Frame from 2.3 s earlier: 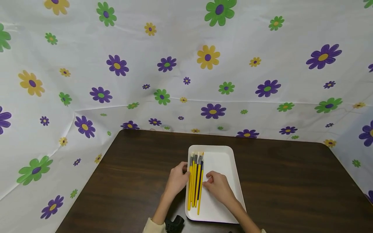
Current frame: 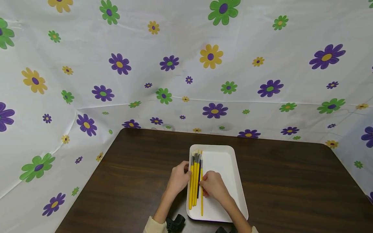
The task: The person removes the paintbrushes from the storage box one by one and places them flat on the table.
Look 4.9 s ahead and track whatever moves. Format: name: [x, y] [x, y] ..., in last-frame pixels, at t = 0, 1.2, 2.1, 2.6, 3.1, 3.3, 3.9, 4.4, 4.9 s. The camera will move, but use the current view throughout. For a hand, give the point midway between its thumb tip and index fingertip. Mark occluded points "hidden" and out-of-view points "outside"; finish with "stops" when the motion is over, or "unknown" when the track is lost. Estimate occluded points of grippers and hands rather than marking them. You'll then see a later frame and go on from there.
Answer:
thin yellow paintbrush: [202, 187] [231, 169] [256, 176] [257, 179] [259, 182] stops
right hand: [204, 185] [234, 166] [259, 174] unknown

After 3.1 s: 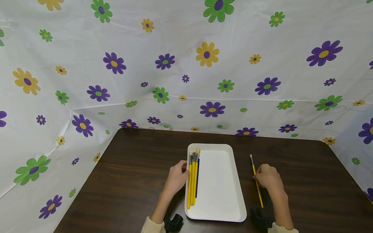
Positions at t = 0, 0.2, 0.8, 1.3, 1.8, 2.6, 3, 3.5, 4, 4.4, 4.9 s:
right hand: [260, 180] [260, 180] [259, 173] [243, 162] [216, 168] [199, 181] [195, 184] stops

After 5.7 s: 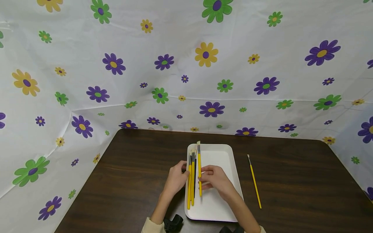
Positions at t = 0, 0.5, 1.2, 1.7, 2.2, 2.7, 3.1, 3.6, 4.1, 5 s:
thick yellow paintbrush: [200, 168] [211, 160] [240, 153] [255, 163] [261, 172] stops
right hand: [202, 175] [214, 165] [242, 161] [260, 171] [266, 180] [267, 181] [260, 162] [222, 164] [207, 174] [194, 181]

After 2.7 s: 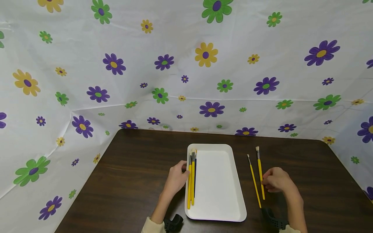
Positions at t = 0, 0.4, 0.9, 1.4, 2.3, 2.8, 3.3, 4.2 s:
thick yellow paintbrush: [193, 177] [193, 177] [193, 177] [193, 177] [192, 177] [192, 177] [193, 175] [210, 159]
right hand: [267, 181] [259, 162] [222, 164] [207, 174] [194, 180] [194, 181] [194, 179] [213, 162]

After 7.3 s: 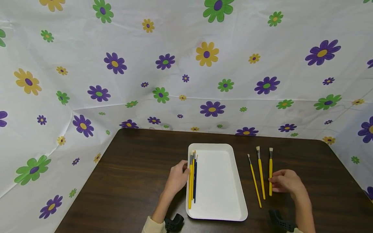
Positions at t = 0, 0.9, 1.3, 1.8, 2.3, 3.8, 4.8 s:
right hand: [275, 179] [277, 173] [264, 159] [238, 159] [216, 167] [193, 181] [195, 181]

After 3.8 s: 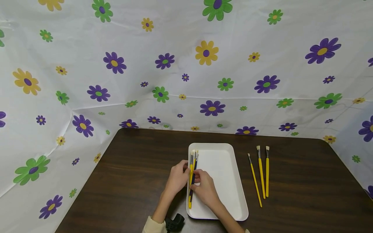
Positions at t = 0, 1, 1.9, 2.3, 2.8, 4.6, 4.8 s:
thin dark blue paintbrush: [194, 177] [195, 178] [212, 162] [240, 154] [272, 156] [276, 170] [273, 172]
right hand: [194, 180] [196, 180] [215, 165] [242, 158] [271, 161] [284, 177] [286, 170]

